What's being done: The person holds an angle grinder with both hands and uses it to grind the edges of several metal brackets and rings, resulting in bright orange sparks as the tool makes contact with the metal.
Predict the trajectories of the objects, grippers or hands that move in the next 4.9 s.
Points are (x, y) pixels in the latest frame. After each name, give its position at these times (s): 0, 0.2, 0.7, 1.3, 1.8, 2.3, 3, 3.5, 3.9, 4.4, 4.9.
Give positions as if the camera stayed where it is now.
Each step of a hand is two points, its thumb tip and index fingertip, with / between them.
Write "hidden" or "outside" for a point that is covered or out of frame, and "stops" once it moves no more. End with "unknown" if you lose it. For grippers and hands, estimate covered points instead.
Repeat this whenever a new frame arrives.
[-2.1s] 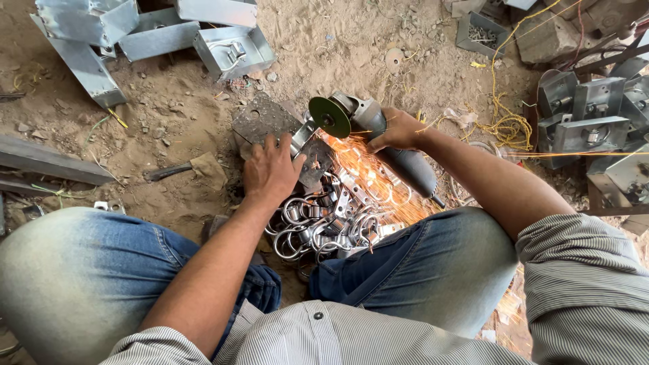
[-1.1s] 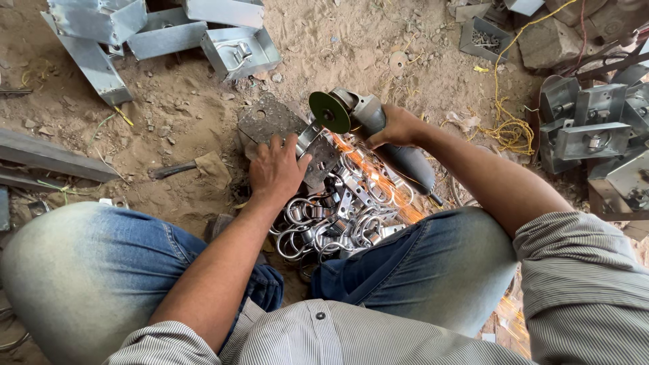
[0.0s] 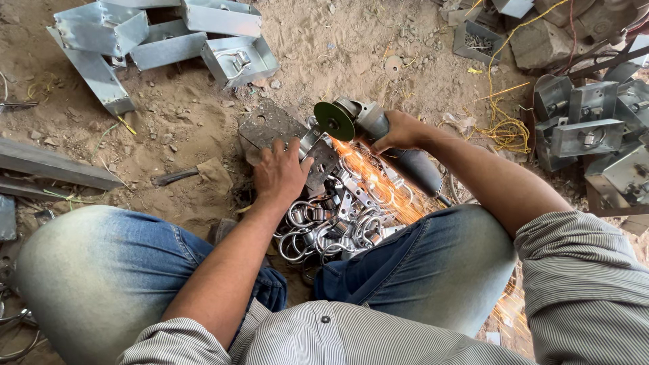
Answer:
angle grinder with green disc: (381, 136) (376, 132) (373, 126) (372, 125) (374, 126) (381, 133) (381, 133) (383, 135) (387, 136) (376, 128) (395, 147)
right hand: (375, 152)/(379, 126) (371, 148)/(374, 122) (366, 143)/(369, 118) (366, 140)/(370, 117) (369, 143)/(375, 119) (376, 150)/(380, 126) (375, 149)/(378, 125) (378, 151)/(380, 127) (383, 151)/(383, 129) (373, 145)/(375, 122) (392, 162)/(393, 140)

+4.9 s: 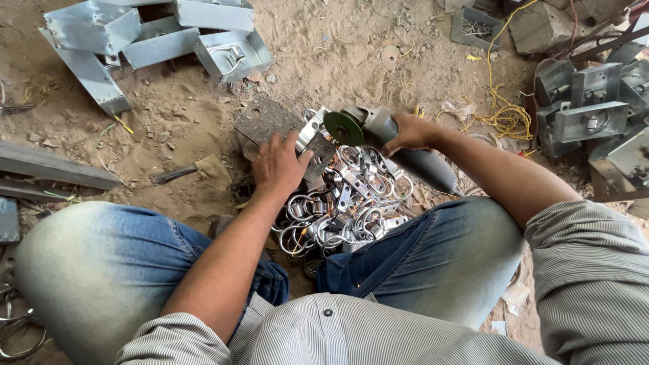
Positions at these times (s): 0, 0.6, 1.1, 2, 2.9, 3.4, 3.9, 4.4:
angle grinder with green disc: (391, 140) (384, 130) (379, 130) (378, 129) (375, 134) (374, 135) (374, 130) (369, 125)
right hand: (389, 155)/(389, 133) (381, 143)/(384, 121) (376, 144)/(380, 122) (375, 144)/(376, 122) (372, 149)/(376, 122) (372, 150)/(374, 125) (370, 147)/(369, 122) (366, 142)/(369, 118)

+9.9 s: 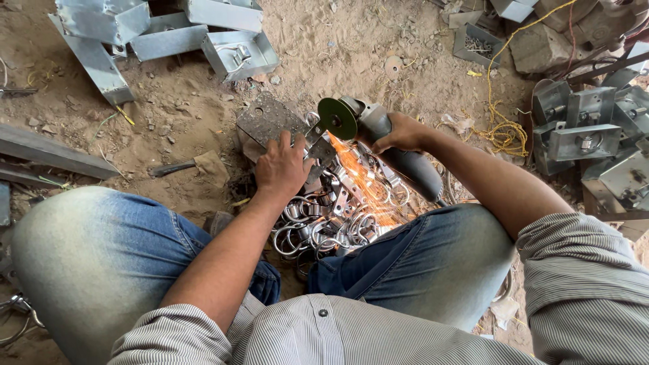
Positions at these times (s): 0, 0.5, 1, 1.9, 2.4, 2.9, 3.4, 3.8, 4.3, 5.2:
angle grinder with green disc: (382, 137) (404, 121) (439, 96) (472, 117) (464, 123) (473, 114) (475, 111) (486, 104) (467, 104) (435, 80)
shiny metal bracket with ring: (311, 138) (290, 121) outside hidden hidden hidden hidden hidden hidden hidden
left hand: (313, 163)/(299, 137) (299, 141)/(276, 126) outside (227, 187)/(228, 171) (288, 242)/(289, 233) (300, 224)/(296, 226) (278, 129)/(286, 145) (285, 142)/(264, 125) (299, 145)/(281, 114) (305, 143)/(287, 119)
right hand: (378, 152)/(381, 130) (393, 131)/(404, 111) (426, 107)/(441, 89) (482, 92)/(488, 88) (476, 95)/(486, 92) (473, 97)/(483, 91) (470, 101)/(481, 94) (467, 105)/(482, 97) (450, 106)/(469, 96) (422, 96)/(436, 73)

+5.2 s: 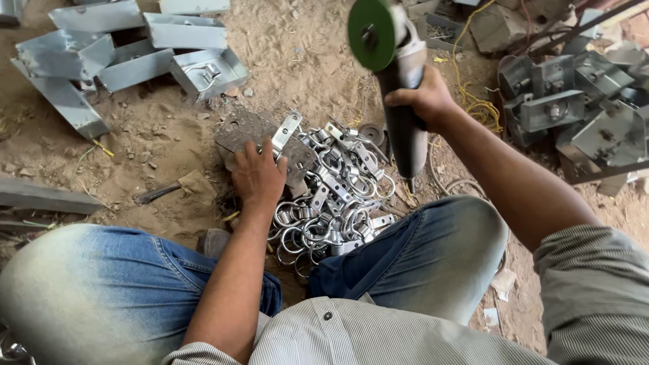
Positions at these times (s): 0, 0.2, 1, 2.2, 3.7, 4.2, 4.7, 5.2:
angle grinder with green disc: (400, 86) (366, 114) (355, 135) (330, 140) (353, 137) (349, 135) (342, 128) (341, 127)
shiny metal bracket with ring: (281, 139) (284, 140) (286, 143) (263, 162) (282, 150) stops
left hand: (285, 161)/(265, 141) (287, 162)/(267, 139) (290, 165)/(271, 143) (273, 181)/(252, 164) (290, 168)/(271, 150) stops
right hand: (390, 103)/(399, 79) (362, 129)/(365, 100) (354, 150)/(351, 128) (330, 156)/(331, 128) (350, 151)/(352, 126) (345, 150)/(349, 123) (339, 144)/(340, 119) (337, 143)/(337, 117)

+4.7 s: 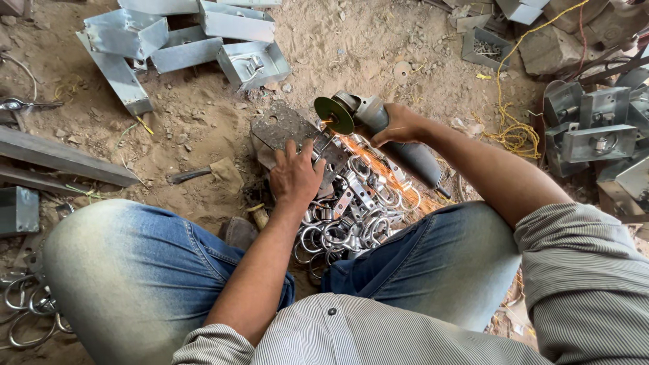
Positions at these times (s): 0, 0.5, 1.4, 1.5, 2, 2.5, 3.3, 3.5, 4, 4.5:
angle grinder with green disc: (381, 130) (380, 129) (382, 128) (383, 129) (390, 138) (389, 137) (386, 131) (387, 134) (385, 130) (405, 143)
right hand: (376, 145)/(381, 120) (374, 144)/(378, 118) (379, 144)/(383, 123) (379, 145)/(384, 122) (386, 154)/(392, 128) (384, 152)/(388, 129) (379, 147)/(385, 124) (382, 148)/(383, 127) (380, 146)/(384, 124) (403, 156)/(407, 134)

